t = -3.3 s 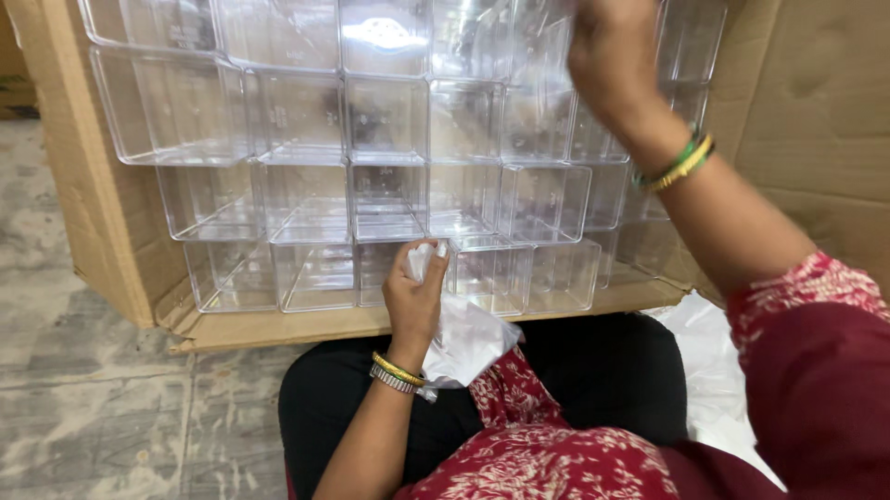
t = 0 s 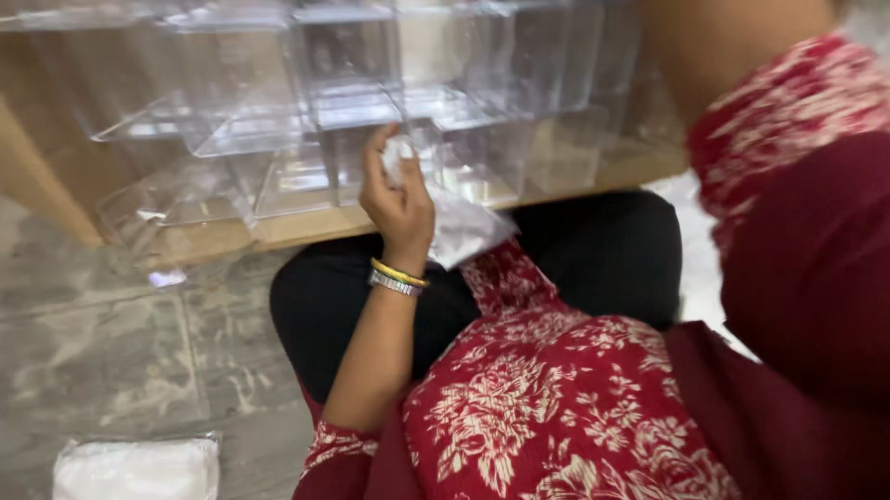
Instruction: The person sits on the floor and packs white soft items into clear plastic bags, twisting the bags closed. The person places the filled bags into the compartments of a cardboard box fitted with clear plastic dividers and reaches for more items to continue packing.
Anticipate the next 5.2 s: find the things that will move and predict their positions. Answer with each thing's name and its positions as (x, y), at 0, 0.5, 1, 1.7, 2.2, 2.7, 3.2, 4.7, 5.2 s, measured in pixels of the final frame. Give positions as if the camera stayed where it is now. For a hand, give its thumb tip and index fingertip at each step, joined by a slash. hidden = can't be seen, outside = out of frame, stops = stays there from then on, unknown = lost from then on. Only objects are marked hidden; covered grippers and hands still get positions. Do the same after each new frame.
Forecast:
bunch of thin plastic bags: (452, 219) (436, 215) (406, 219) (481, 237) (525, 239) (524, 239) (549, 223) (545, 101) (516, 100)
cardboard box with side flap: hidden hidden (884, 136) (758, 84) outside outside (787, 157) (700, 59) (628, 23)
left hand: (407, 156)/(392, 130) (380, 138)/(374, 118) (356, 152)/(331, 124) (460, 156)/(460, 142) (515, 144)/(504, 132) (518, 156)/(506, 116) (564, 156)/(574, 138) (661, 113)/(666, 100) (614, 126)/(608, 117)

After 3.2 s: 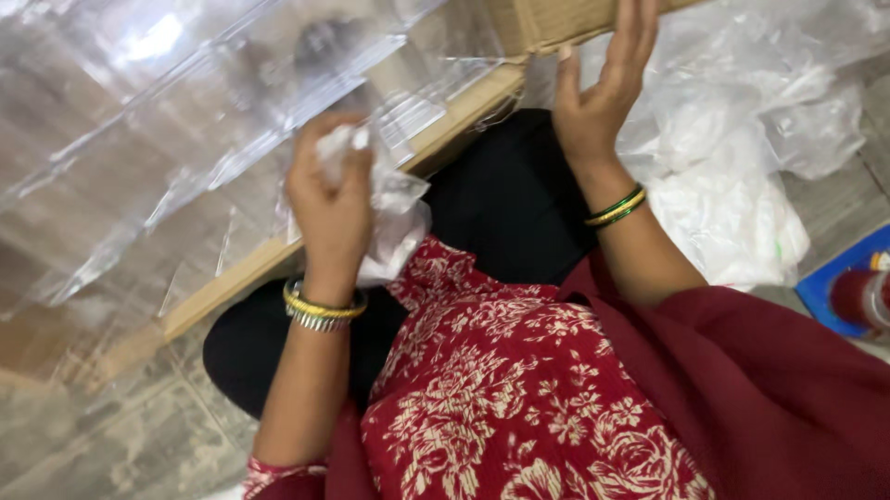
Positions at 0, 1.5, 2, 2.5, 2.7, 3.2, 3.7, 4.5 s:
bunch of thin plastic bags: (385, 208) (404, 62) (388, 72) (413, 52) (433, 55) (427, 214) (382, 244) (368, 191)
cardboard box with side flap: (584, 17) outside outside outside outside outside stops
clear plastic bag: hidden hidden hidden hidden hidden hidden (387, 188) (374, 152)
left hand: (364, 140)/(358, 119) (536, 2)/outside (504, 39)/(496, 32) (531, 17)/(521, 0) outside (394, 151)/(373, 125) (334, 190)/(314, 190) (237, 133)/(276, 140)
right hand: (570, 47)/outside (482, 14)/outside (517, 0)/outside outside (609, 0)/outside (414, 168)/(412, 153) (380, 153)/(386, 135) (416, 22)/(408, 10)

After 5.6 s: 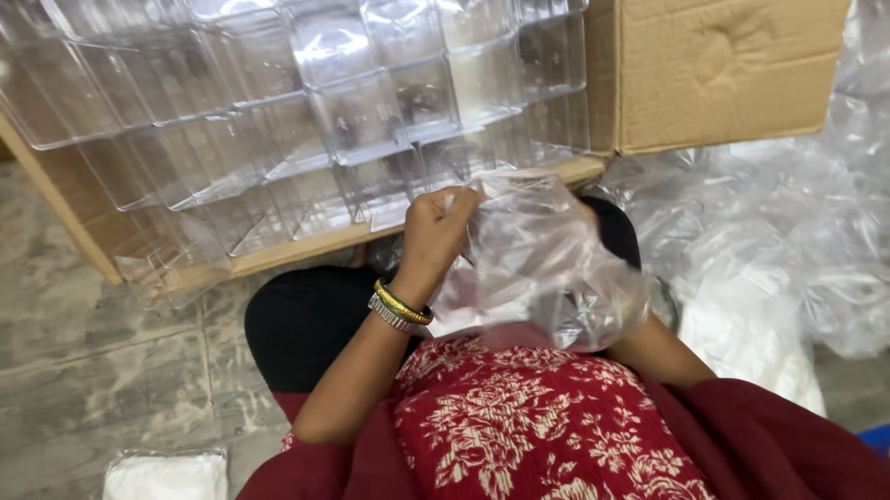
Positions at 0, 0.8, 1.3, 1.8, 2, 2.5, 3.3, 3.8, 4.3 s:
bunch of thin plastic bags: (476, 278) (452, 237) (420, 254) (413, 259) (421, 251) (426, 227) (397, 231) (407, 243) (397, 208)
cardboard box with side flap: (726, 67) (726, 67) (726, 67) (724, 72) (628, 45) (628, 68) (603, 28) stops
clear plastic bag: (549, 264) (795, 187) hidden hidden hidden hidden hidden hidden hidden
clear plastic bag: hidden hidden hidden hidden hidden hidden (413, 183) (423, 219) (404, 156)
left hand: (477, 184)/(482, 215) (420, 181)/(432, 153) (412, 200)/(396, 188) (391, 202)/(379, 194) (399, 198)/(393, 194) (410, 193)/(401, 176) (348, 180)/(336, 180) (349, 170)/(342, 164) (331, 118)/(346, 120)
right hand: (533, 200)/(493, 183) (830, 192)/(886, 198) (424, 248)/(430, 169) (691, 78)/(749, 62) (605, 87)/(633, 67) (600, 88)/(639, 66) (449, 154)/(444, 133) (454, 82)/(463, 69) (436, 69)/(430, 52)

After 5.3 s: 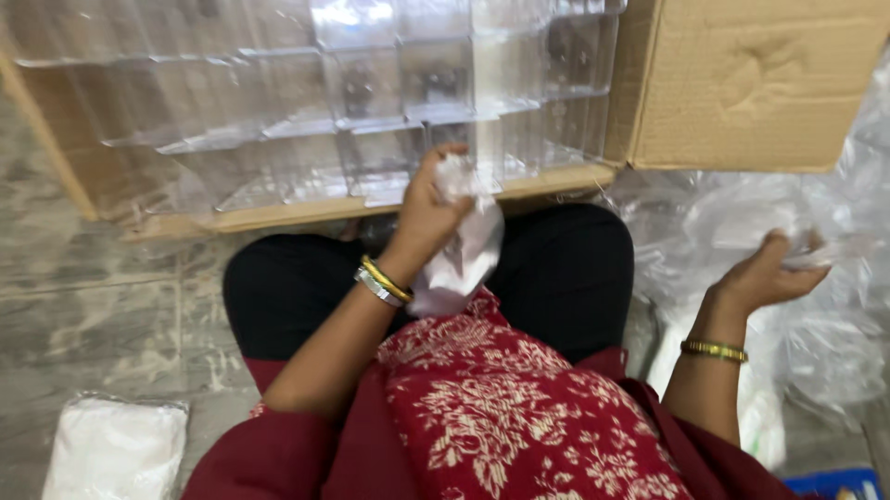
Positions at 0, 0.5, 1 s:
bunch of thin plastic bags: (459, 243) (458, 240) (443, 231)
left hand: (475, 197)/(467, 153) (468, 177)/(449, 162) (440, 190)/(427, 163)
right hand: (783, 233)/(815, 232) (810, 175)/(859, 177) (501, 192)/(506, 168)

